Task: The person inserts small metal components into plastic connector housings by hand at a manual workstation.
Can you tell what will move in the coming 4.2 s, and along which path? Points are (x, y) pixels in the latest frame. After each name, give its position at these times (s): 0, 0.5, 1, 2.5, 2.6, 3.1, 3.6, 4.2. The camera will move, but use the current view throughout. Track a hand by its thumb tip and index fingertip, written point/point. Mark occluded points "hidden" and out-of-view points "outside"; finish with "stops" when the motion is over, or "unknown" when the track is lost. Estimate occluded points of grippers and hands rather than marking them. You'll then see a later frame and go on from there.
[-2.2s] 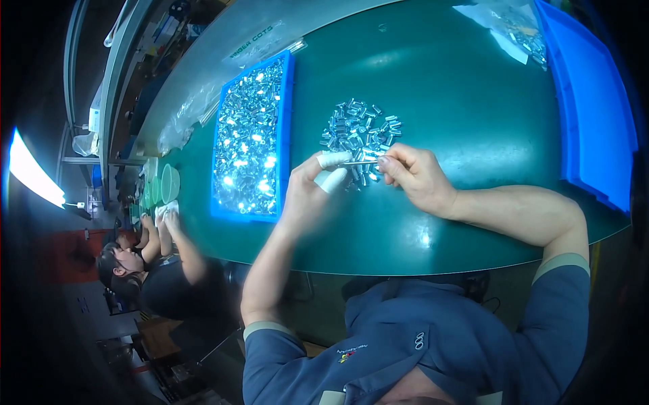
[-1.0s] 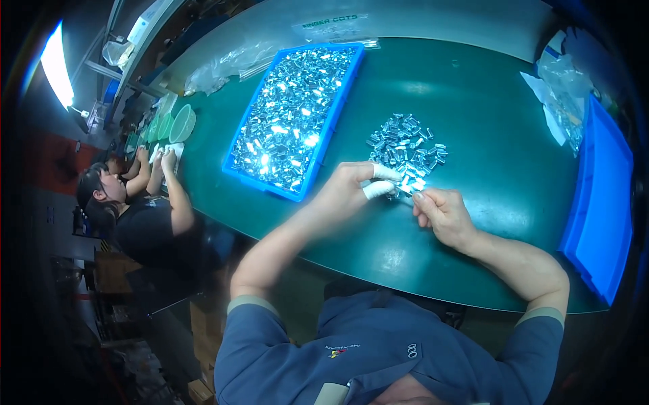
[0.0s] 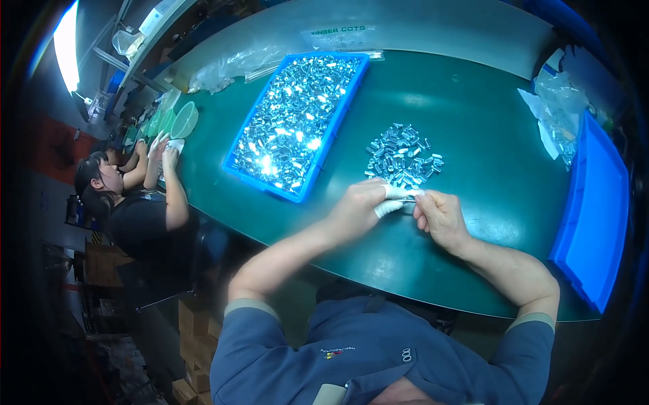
thin metal rod: (409, 200) (397, 202) (377, 226) (393, 208) (395, 209) (395, 205) (396, 200) (399, 194)
left hand: (397, 205)/(403, 195) (304, 107)/(302, 95) (421, 165)/(423, 153) (381, 212)/(382, 203) (382, 213)/(382, 204) (300, 117)/(297, 109) (363, 158)/(364, 149) (381, 195)/(384, 187)
right hand: (418, 193)/(416, 215) (408, 197)/(410, 217) (388, 226)/(402, 234) (401, 210)/(406, 223) (402, 209)/(405, 224) (408, 201)/(408, 222) (407, 198)/(407, 216) (412, 195)/(410, 202)

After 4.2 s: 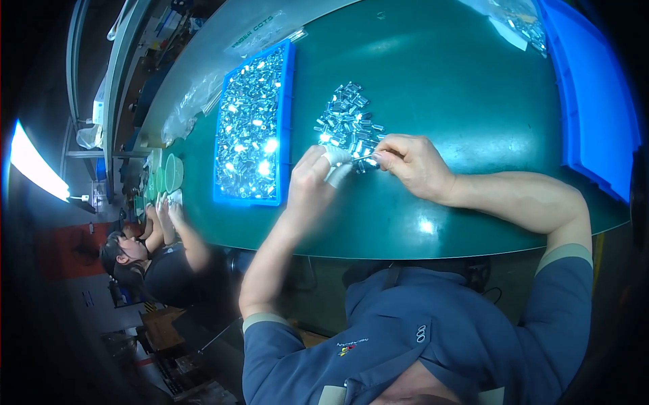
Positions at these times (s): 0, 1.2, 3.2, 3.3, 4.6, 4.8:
thin metal rod: (364, 158) (361, 166) (365, 171) (365, 172) (367, 171) (372, 173)
left hand: (348, 166)/(346, 158) (328, 108)/(322, 100) (272, 145)/(264, 137) (287, 147)/(280, 137) (356, 182)/(351, 170) (365, 181)/(360, 170)
right hand: (377, 154)/(380, 161) (375, 162)/(382, 177) (377, 159)/(386, 177) (376, 160)/(386, 178) (376, 167)/(381, 179) (374, 174)/(386, 188)

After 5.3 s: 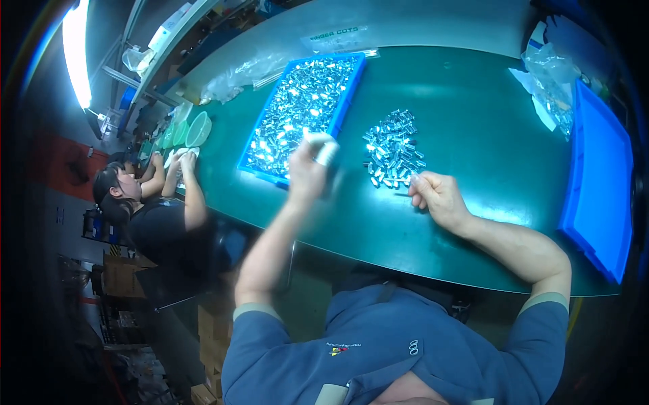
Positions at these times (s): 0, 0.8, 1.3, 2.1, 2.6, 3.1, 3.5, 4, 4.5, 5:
thin metal rod: (400, 182) (397, 187) (398, 189) (408, 197) (410, 200) (408, 205) (412, 203) (412, 209) (408, 207) (400, 191)
left hand: (334, 146)/(331, 141) (365, 171)/(364, 158) (366, 177)/(369, 165) (402, 205)/(404, 192) (406, 210)/(406, 197) (407, 213)/(406, 202) (407, 211)/(405, 202) (408, 215)/(407, 207) (400, 211)/(400, 202) (302, 114)/(297, 110)
right hand: (414, 177)/(413, 195) (410, 183)/(410, 200) (413, 186)/(411, 202) (418, 192)/(417, 202) (417, 194)/(420, 206) (418, 200)/(421, 206) (418, 200)/(422, 205) (421, 207)/(427, 217) (416, 204)/(420, 215) (418, 185)/(417, 201)

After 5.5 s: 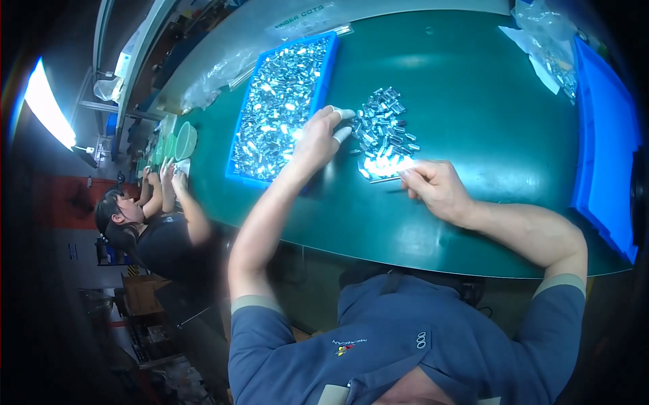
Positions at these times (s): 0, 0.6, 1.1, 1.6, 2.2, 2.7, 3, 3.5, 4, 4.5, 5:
thin metal rod: (385, 180) (384, 180) (390, 167) (400, 182) (401, 179) (392, 179) (388, 178) (388, 169) (394, 176) (392, 181) (390, 173)
small metal sleeve: hidden (348, 138) (371, 169) (387, 183) (387, 183) hidden hidden hidden hidden hidden hidden
small metal sleeve: hidden hidden hidden hidden hidden hidden hidden (369, 156) (377, 176) (382, 184) hidden
left hand: (345, 130)/(347, 113) (346, 148)/(350, 131) (368, 171)/(364, 161) (390, 189)/(390, 176) (388, 187)/(389, 177) (267, 95)/(260, 91) (345, 133)/(345, 121) (366, 160)/(367, 147) (378, 181)/(374, 170) (389, 184)/(386, 174) (294, 125)/(288, 122)
right hand: (403, 174)/(406, 190) (401, 175)/(405, 191) (408, 164)/(406, 170) (411, 174)/(415, 188) (409, 174)/(412, 184) (408, 171)/(409, 179) (405, 172)/(407, 180) (407, 168)/(406, 173) (404, 168)/(408, 184) (404, 175)/(411, 193) (406, 166)/(408, 182)

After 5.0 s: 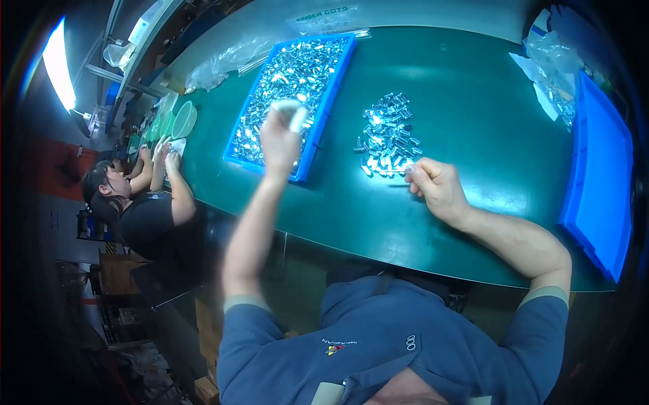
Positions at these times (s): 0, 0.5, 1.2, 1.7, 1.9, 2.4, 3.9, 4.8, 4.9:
thin metal rod: (393, 171) (390, 174) (392, 158) (400, 168) (400, 174) (399, 176) (393, 176) (385, 179) (384, 179)
left hand: (305, 112)/(301, 109) (357, 121)/(362, 106) (365, 150)/(368, 132) (377, 174)/(399, 153) (379, 179)/(399, 160) (385, 178)/(396, 153) (306, 127)/(303, 114) (355, 164)/(355, 155) (355, 165)/(354, 155)
right hand: (410, 167)/(409, 182) (405, 170)/(406, 184) (409, 162)/(407, 168) (410, 170)/(411, 174) (408, 174)/(411, 180) (409, 175)/(414, 194) (410, 167)/(413, 191) (402, 177)/(406, 196) (401, 178)/(404, 195)

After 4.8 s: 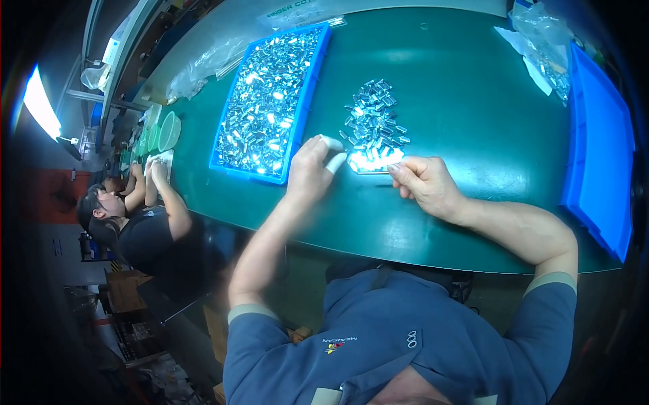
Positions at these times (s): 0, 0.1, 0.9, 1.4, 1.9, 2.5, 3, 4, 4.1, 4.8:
thin metal rod: (373, 172) (371, 172) (387, 173) (387, 171) (377, 171) (378, 162) (377, 164) (381, 164) (380, 163) (380, 149)
small metal sleeve: (344, 151) (339, 153) (373, 176) (374, 172) hidden hidden hidden hidden hidden hidden
left hand: (341, 158)/(340, 148) (341, 160)/(339, 149) (374, 180)/(373, 168) (368, 175)/(368, 164) (297, 112)/(293, 99) (352, 170)/(352, 160) (365, 174)/(361, 163) (263, 72)/(258, 65) (264, 69)/(259, 61) (359, 155)/(359, 144)
right hand: (390, 169)/(397, 188) (390, 170)/(395, 186) (397, 163)/(400, 177) (398, 163)/(402, 184) (393, 162)/(398, 182) (394, 161)/(395, 169) (393, 163)/(392, 173) (398, 153)/(398, 178) (397, 154)/(397, 178) (396, 155)/(395, 166)

